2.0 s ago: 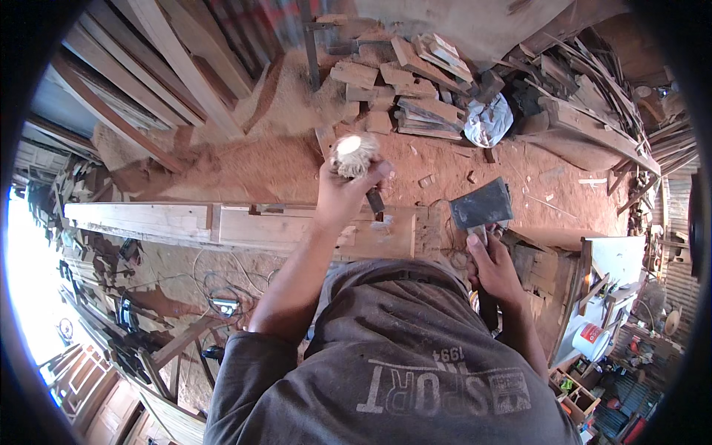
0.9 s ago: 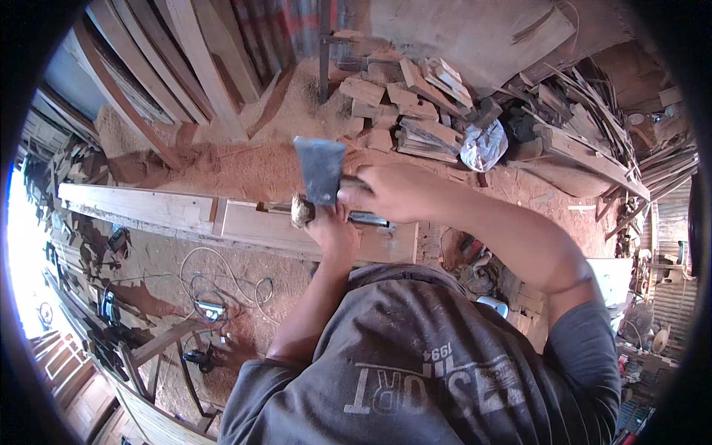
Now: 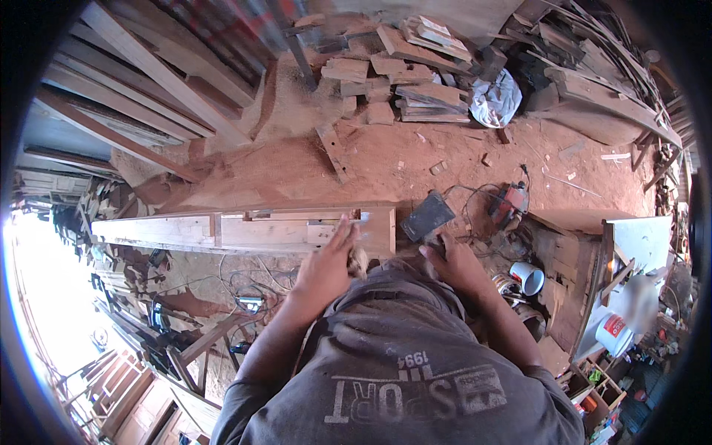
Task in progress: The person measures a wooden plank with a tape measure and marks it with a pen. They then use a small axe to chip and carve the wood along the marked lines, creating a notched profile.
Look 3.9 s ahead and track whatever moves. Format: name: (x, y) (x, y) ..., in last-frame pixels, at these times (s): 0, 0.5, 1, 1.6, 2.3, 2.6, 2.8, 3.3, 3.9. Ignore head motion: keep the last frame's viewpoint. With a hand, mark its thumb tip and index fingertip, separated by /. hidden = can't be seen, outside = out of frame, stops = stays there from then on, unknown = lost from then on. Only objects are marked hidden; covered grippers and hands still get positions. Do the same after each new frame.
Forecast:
chisel with frayed wooden handle: (357, 257) (316, 268) (325, 234) (348, 223) (334, 250) (350, 249) (354, 242) (410, 248) (297, 260)
small axe: (436, 241) (423, 242) (412, 247) (416, 259) stops
yellow and black tape measure: hidden hidden hidden (638, 289) (635, 292) (634, 293) (633, 293) (482, 277) (263, 308)
left hand: (357, 269)/(353, 231) (336, 272)/(322, 258) (341, 251)/(337, 228) (359, 227)/(348, 210) (348, 264)/(332, 253) (365, 258)/(346, 254) (368, 249)/(351, 241) (411, 261)/(405, 241) (304, 282)/(307, 253)
right hand: (426, 251)/(440, 236) (409, 252)/(422, 236) (393, 246)/(415, 232) (595, 272)/(593, 275) (617, 269)/(618, 267) (621, 267)/(622, 267) (626, 273)/(627, 272) (457, 274)/(468, 239) (306, 304)/(320, 251)

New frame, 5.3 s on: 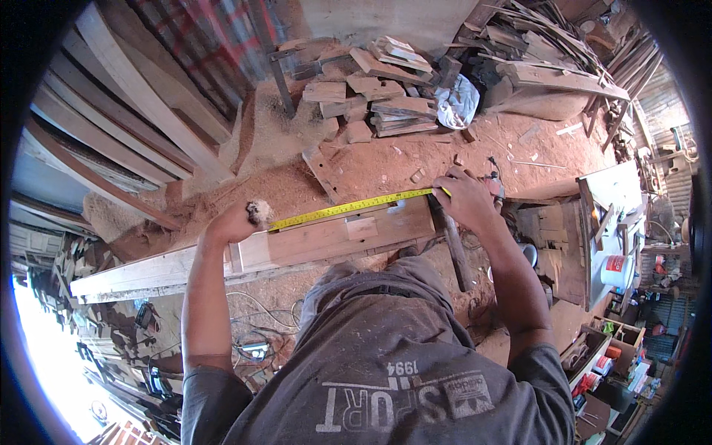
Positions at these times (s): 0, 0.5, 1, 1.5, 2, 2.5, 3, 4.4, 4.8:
chisel with frayed wooden handle: (258, 214) (245, 205) (235, 216) (236, 215) (238, 220) (236, 218) (234, 217) (367, 182) (388, 186)
yellow and black tape measure: (449, 192) (427, 190) (397, 198) (396, 200) (394, 212) (393, 212) (392, 211) (471, 185) (488, 185)
left hand: (266, 226)/(259, 214) (254, 222)/(248, 203) (242, 234)/(233, 220) (241, 233)/(232, 213) (244, 234)/(235, 223) (241, 235)/(232, 218) (241, 236)/(234, 220) (369, 202)/(366, 186) (392, 198)/(388, 184)
right hand: (437, 193)/(437, 184) (435, 188)/(435, 179) (409, 193)/(408, 186) (411, 195)/(410, 186) (413, 205)/(414, 193) (413, 202)/(414, 192) (413, 200)/(413, 191) (464, 186)/(462, 176) (474, 191)/(474, 183)

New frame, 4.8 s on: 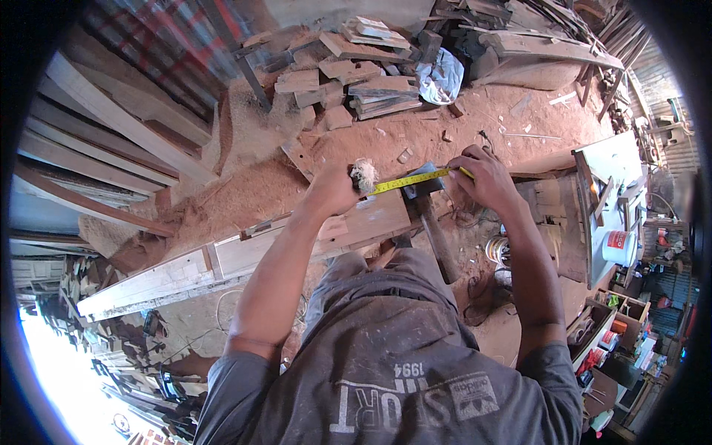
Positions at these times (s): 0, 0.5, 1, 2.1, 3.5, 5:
chisel with frayed wooden handle: (362, 177) (358, 181) (358, 180) (355, 182) (325, 173) (204, 235)
yellow and black tape measure: (464, 172) (460, 175) (456, 177) (454, 176) (449, 171) (308, 209)
left hand: (366, 190)/(361, 174) (363, 194)/(356, 177) (362, 195)/(353, 183) (362, 193)/(349, 181) (335, 181)/(322, 169) (220, 238)/(218, 237)
right hand: (456, 175)/(456, 166) (454, 176)/(451, 167) (453, 177)/(452, 168) (451, 176)/(449, 167) (447, 173)/(445, 163) (301, 211)/(304, 206)

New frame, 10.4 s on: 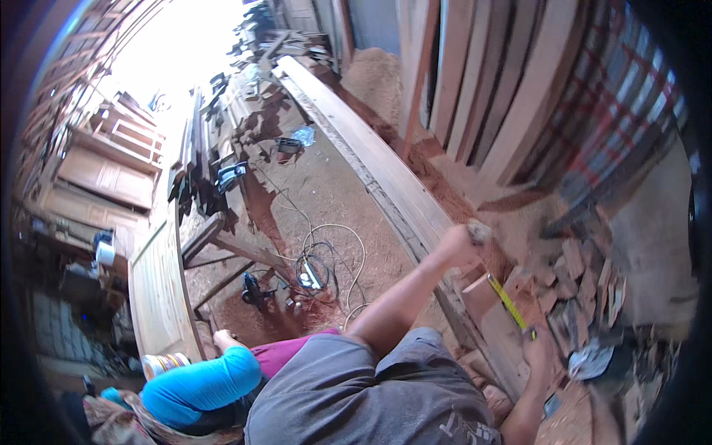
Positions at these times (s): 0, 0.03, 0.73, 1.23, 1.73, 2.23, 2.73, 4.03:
chisel with frayed wooden handle: (476, 234) (448, 206) (414, 213) (484, 251) (483, 250) (482, 251) (480, 250) (461, 250)
yellow and black tape measure: (531, 335) (535, 338) (532, 333) (527, 329) (528, 328) (527, 328) (524, 328) (554, 397)
left hand: (466, 231)/(463, 226) (458, 218)/(458, 214) (425, 220)/(418, 213) (486, 270)/(470, 262) (481, 267)/(469, 260) (481, 268)/(471, 258) (482, 268)/(469, 257) (469, 267)/(456, 255)
right hand: (529, 332)/(534, 330) (530, 333)/(536, 331) (525, 328)/(533, 325) (523, 328)/(527, 327) (523, 326)/(526, 325) (522, 326)/(526, 325) (520, 327)/(527, 321) (550, 393)/(554, 391)

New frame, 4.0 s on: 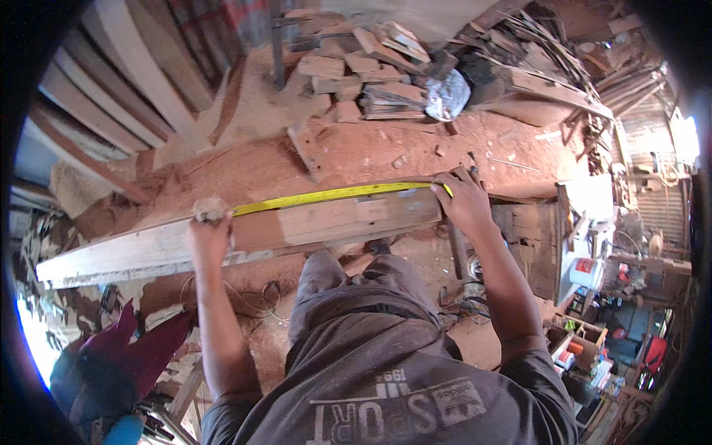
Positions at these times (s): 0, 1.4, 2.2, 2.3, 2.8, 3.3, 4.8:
chisel with frayed wooden handle: (210, 212) (201, 214) (233, 241) (275, 234) (351, 258) (200, 214) (404, 239)
yellow and black tape measure: (445, 189) (447, 187) (475, 209) (477, 217) (465, 218) (413, 207) (423, 201)
left hand: (230, 213)/(215, 218) (219, 213)/(214, 217) (265, 231)/(256, 229) (305, 234)/(292, 229) (379, 255)/(354, 249) (229, 211)/(204, 227) (395, 254)/(396, 231)
right hand: (437, 188)/(439, 180) (441, 187)/(441, 178) (479, 189)/(476, 184) (491, 189)/(482, 182) (478, 203)/(458, 193) (404, 225)/(414, 178) (415, 220)/(421, 173)

